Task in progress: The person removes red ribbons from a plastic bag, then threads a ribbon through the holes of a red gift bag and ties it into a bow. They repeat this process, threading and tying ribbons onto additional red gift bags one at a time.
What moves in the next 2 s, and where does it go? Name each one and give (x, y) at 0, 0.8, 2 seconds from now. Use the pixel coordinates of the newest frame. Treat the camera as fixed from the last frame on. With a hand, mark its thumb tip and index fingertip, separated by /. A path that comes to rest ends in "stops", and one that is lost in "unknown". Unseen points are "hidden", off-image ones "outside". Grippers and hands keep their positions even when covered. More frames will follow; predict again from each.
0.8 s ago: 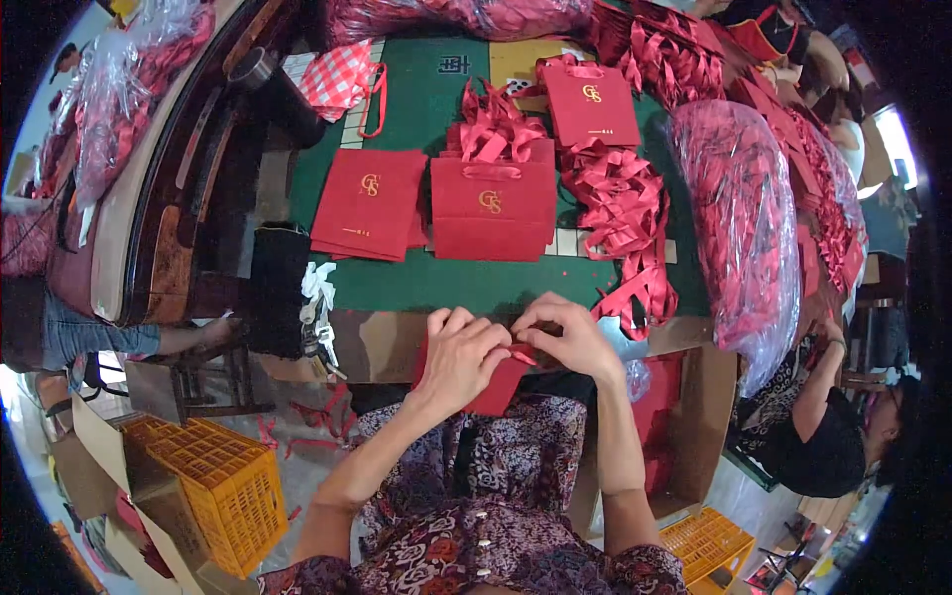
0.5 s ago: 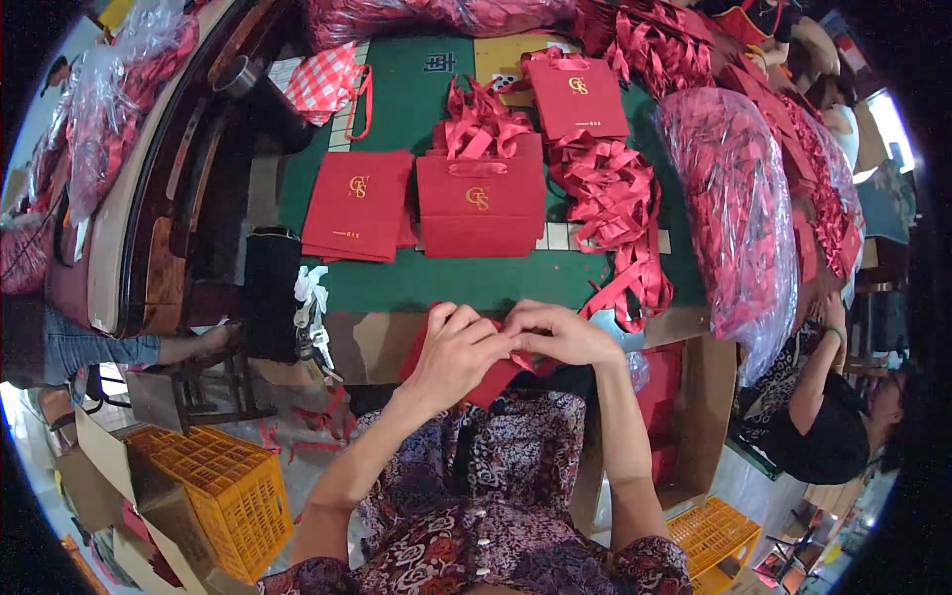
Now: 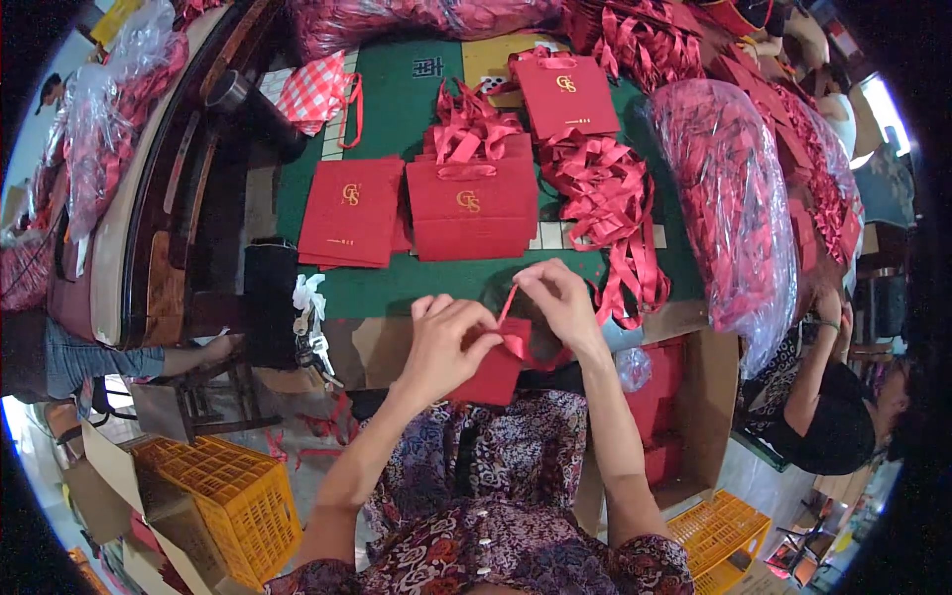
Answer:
red paper gift bag with gold logo: (476, 358) (452, 338) (451, 337)
red satin ribbon: (522, 348) (479, 273) (478, 279)
left hand: (496, 340)/(485, 329) (523, 358)/(505, 317) (493, 373)/(487, 345)
right hand: (522, 281)/(518, 278) (496, 324)/(501, 312) (513, 378)/(503, 363)

